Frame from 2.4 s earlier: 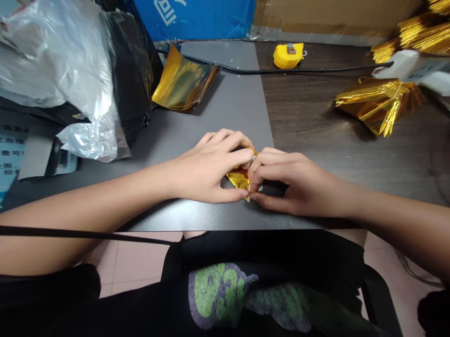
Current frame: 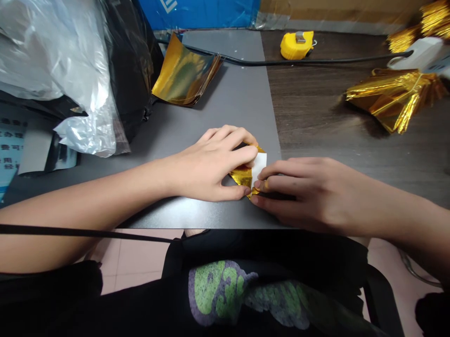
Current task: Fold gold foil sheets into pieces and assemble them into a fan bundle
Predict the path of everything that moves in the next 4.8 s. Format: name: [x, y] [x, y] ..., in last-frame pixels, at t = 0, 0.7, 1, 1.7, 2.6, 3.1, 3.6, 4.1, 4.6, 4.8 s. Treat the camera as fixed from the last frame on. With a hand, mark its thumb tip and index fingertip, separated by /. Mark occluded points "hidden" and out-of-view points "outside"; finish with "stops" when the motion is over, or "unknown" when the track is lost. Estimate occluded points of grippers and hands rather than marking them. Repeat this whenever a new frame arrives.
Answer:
small folded gold foil piece: [250, 172] [249, 173] [248, 174] [249, 172] [258, 164] [257, 164] [265, 189] [267, 194] [262, 170] [263, 169]
left hand: [246, 188]/[244, 172] [248, 191]/[248, 172] [247, 191]/[249, 172] [248, 192]/[256, 169] [253, 198]/[236, 185] [248, 191]/[235, 181] [245, 242]/[227, 217] [249, 206]/[231, 205] [247, 179]/[233, 174] [247, 175]/[233, 172]
right hand: [269, 211]/[256, 204] [273, 200]/[255, 200] [269, 198]/[253, 198] [275, 207]/[249, 197] [286, 173]/[278, 176] [280, 165]/[269, 166] [301, 238]/[282, 211] [296, 220]/[287, 219] [285, 189]/[281, 191] [286, 186]/[282, 188]

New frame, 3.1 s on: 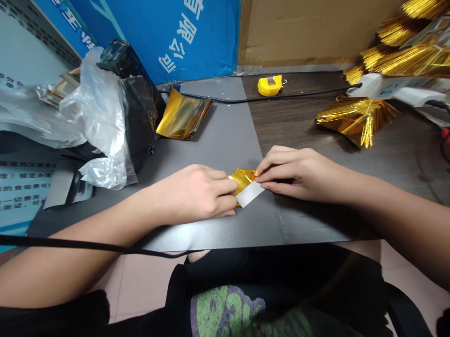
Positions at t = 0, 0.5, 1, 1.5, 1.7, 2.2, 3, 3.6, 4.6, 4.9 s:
small folded gold foil piece: [245, 185] [254, 208] [256, 212] [250, 191] [251, 189] [250, 187] [250, 187] [251, 188] [242, 187] [241, 187]
left hand: [238, 211]/[228, 202] [239, 260]/[223, 236] [239, 225]/[226, 224] [237, 200]/[227, 195] [236, 196]/[226, 193] [235, 188]/[222, 190] [234, 184]/[222, 188] [236, 184]/[217, 191] [234, 183]/[218, 183] [231, 179]/[219, 179]
right hand: [265, 185]/[257, 187] [288, 252]/[271, 228] [284, 235]/[275, 234] [271, 207]/[268, 208] [272, 203]/[269, 206] [274, 194]/[276, 198] [272, 191]/[278, 198] [275, 189]/[282, 200] [247, 228]/[240, 190] [247, 229]/[240, 189]

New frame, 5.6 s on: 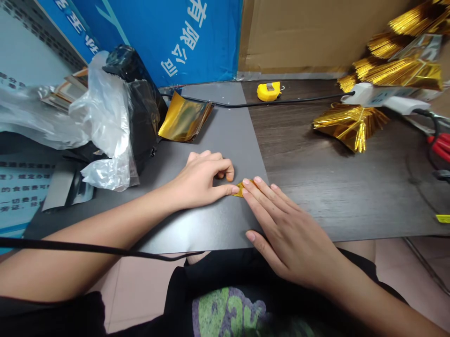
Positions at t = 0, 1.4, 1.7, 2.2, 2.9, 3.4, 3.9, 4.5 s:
small folded gold foil piece: [244, 189] [252, 191] [253, 195] [251, 194] [248, 192] [250, 194] [252, 208] [303, 186]
left hand: [239, 188]/[227, 181] [235, 205]/[235, 195] [238, 198]/[233, 194] [239, 196]/[228, 188] [236, 188]/[226, 191] [237, 190]/[224, 192] [239, 192]/[229, 191] [300, 187]/[285, 178]
right hand: [249, 230]/[241, 191] [267, 231]/[267, 197] [269, 204]/[274, 203] [271, 200]/[274, 205] [260, 210]/[258, 192] [270, 231]/[265, 200] [269, 245]/[266, 233] [352, 215]/[331, 219]

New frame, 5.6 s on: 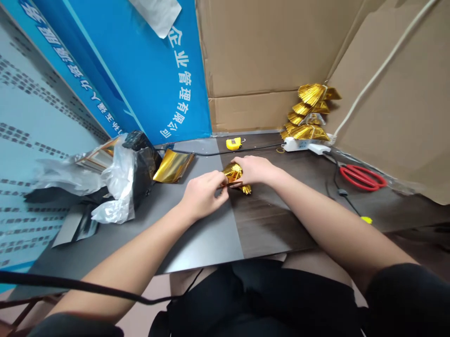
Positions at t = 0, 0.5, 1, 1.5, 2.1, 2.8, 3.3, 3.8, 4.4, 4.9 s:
right hand: [231, 185]/[232, 161] [236, 183]/[229, 160] [237, 183]/[227, 165] [239, 172]/[235, 173] [235, 172]/[239, 175] [238, 172]/[244, 175] [233, 176]/[238, 180] stops

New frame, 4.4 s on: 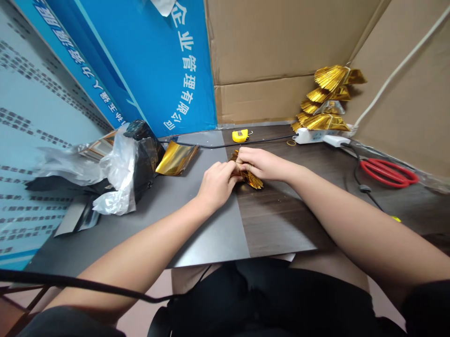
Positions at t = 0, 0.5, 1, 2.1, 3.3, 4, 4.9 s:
right hand: [239, 166]/[242, 171] [239, 167]/[242, 171] [240, 166]/[242, 171] [242, 169]/[243, 161] [234, 189]/[232, 149] [246, 177]/[232, 163] [243, 174]/[231, 166]

